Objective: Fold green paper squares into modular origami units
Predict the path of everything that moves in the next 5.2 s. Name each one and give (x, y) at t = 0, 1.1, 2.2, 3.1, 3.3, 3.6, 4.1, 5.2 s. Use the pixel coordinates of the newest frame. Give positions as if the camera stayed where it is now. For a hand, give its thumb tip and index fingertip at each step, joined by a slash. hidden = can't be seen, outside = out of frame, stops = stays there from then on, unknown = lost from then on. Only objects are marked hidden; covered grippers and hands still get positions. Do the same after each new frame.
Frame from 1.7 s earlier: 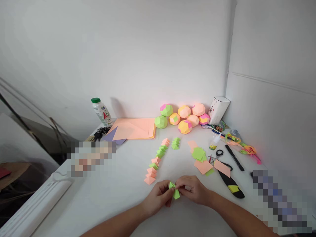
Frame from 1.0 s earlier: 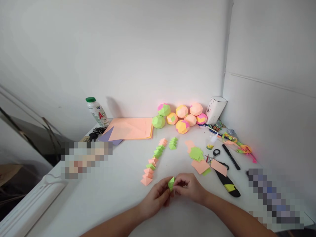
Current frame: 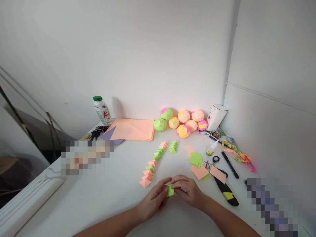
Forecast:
folded green origami unit: (170, 191) (172, 153) stops
green paper square: (196, 159) (196, 159) (196, 158) (178, 176) (177, 177) stops
left hand: (169, 186)/(173, 181) (173, 196)/(170, 202) (176, 199)/(170, 206) (175, 177)/(179, 175) (176, 178)/(179, 178) (176, 176)/(177, 178) (177, 177)/(177, 182) (177, 177)/(176, 182)
right hand: (176, 188)/(172, 190) (175, 153)/(176, 156) (197, 162)/(193, 166) (178, 178)/(182, 181) (178, 178)/(181, 179) (178, 176)/(179, 178) (176, 176)/(180, 182) (177, 176)/(179, 182)

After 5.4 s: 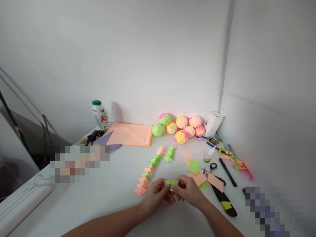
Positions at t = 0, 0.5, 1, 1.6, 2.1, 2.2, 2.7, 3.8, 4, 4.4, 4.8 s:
green paper square: (172, 184) (172, 184) (172, 185) (172, 186) (171, 184) (171, 184) (177, 178) (172, 181) (173, 183) (172, 182) (173, 186)
left hand: (172, 183)/(171, 190) (172, 183)/(169, 190) (176, 190)/(173, 198) (175, 190)/(171, 198) (175, 187)/(171, 195) (175, 188)/(173, 196) (173, 184)/(169, 191) (167, 176)/(169, 187) (168, 178)/(170, 186) (170, 184)/(171, 185) (171, 183)/(172, 184)
right hand: (172, 185)/(176, 189) (172, 185)/(178, 190) (174, 189)/(179, 192) (177, 195)/(178, 195) (175, 189)/(177, 191) (174, 190)/(178, 193) (178, 182)/(183, 187) (175, 185)/(179, 191) (175, 185)/(179, 192) (175, 183)/(178, 191) (179, 184)/(171, 180)

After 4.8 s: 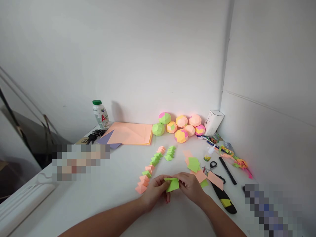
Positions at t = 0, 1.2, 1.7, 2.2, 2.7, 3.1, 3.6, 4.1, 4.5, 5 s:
left hand: (171, 180)/(172, 182) (174, 183)/(173, 187) (172, 182)/(171, 187) (172, 181)/(172, 187) (173, 181)/(171, 188) (173, 181)/(171, 189) (173, 182)/(171, 190) (174, 185)/(169, 191) (174, 184)/(170, 190) (175, 187)/(171, 192)
right hand: (179, 182)/(171, 178) (174, 181)/(176, 186) (173, 180)/(174, 176) (173, 180)/(177, 186) (173, 180)/(178, 187) (173, 179)/(178, 188) (172, 185)/(176, 188) (182, 188)/(181, 187) (177, 193)/(175, 188) (179, 191)/(178, 191)

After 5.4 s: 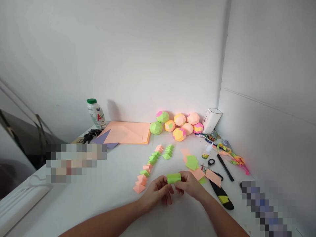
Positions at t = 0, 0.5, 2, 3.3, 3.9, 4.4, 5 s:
green paper square: (174, 178) (175, 176) (171, 182) (168, 181) (167, 179) stops
left hand: (173, 183)/(169, 188) (170, 182)/(166, 186) (169, 177)/(168, 184) (166, 172)/(166, 182) (165, 172)/(165, 182) (172, 181)/(169, 186) (172, 180)/(169, 187)
right hand: (178, 185)/(178, 185) (179, 184)/(178, 184) (171, 184)/(176, 183) (174, 181)/(174, 181) (170, 188)/(168, 186) (172, 181)/(173, 184) (173, 180)/(173, 181)

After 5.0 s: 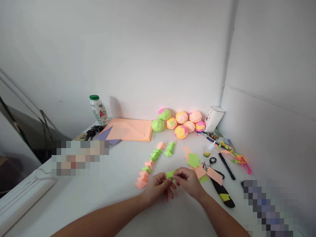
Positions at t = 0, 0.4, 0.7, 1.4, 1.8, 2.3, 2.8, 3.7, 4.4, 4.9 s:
left hand: (173, 177)/(171, 184) (174, 178)/(172, 185) (173, 178)/(172, 185) (171, 175)/(169, 182) (172, 175)/(170, 183) (173, 180)/(171, 186) (173, 178)/(170, 184) (170, 174)/(161, 176) (171, 175)/(173, 186) (171, 177)/(164, 178)
right hand: (174, 177)/(175, 178) (174, 176)/(175, 178) (174, 176)/(175, 179) (173, 175)/(175, 182) (173, 175)/(176, 183) (174, 184)/(174, 185) (175, 179)/(176, 180) (174, 182)/(175, 172) (174, 177)/(177, 181) (174, 178)/(177, 181)

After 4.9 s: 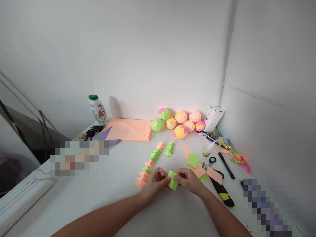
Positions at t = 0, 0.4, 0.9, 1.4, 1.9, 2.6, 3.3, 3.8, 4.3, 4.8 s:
left hand: (171, 177)/(164, 178) (171, 180)/(173, 171) (171, 180)/(175, 175) (171, 179)/(173, 175) (172, 179)/(173, 183) (172, 180)/(170, 191) (173, 179)/(172, 180) (172, 177)/(171, 178) (172, 177)/(170, 176) (172, 177)/(169, 180)
right hand: (174, 177)/(177, 181) (173, 179)/(175, 181) (173, 178)/(175, 180) (173, 178)/(175, 181) (173, 177)/(173, 178) (175, 173)/(175, 180) (173, 178)/(170, 177) (173, 178)/(171, 181) (173, 178)/(169, 178) (173, 179)/(169, 181)

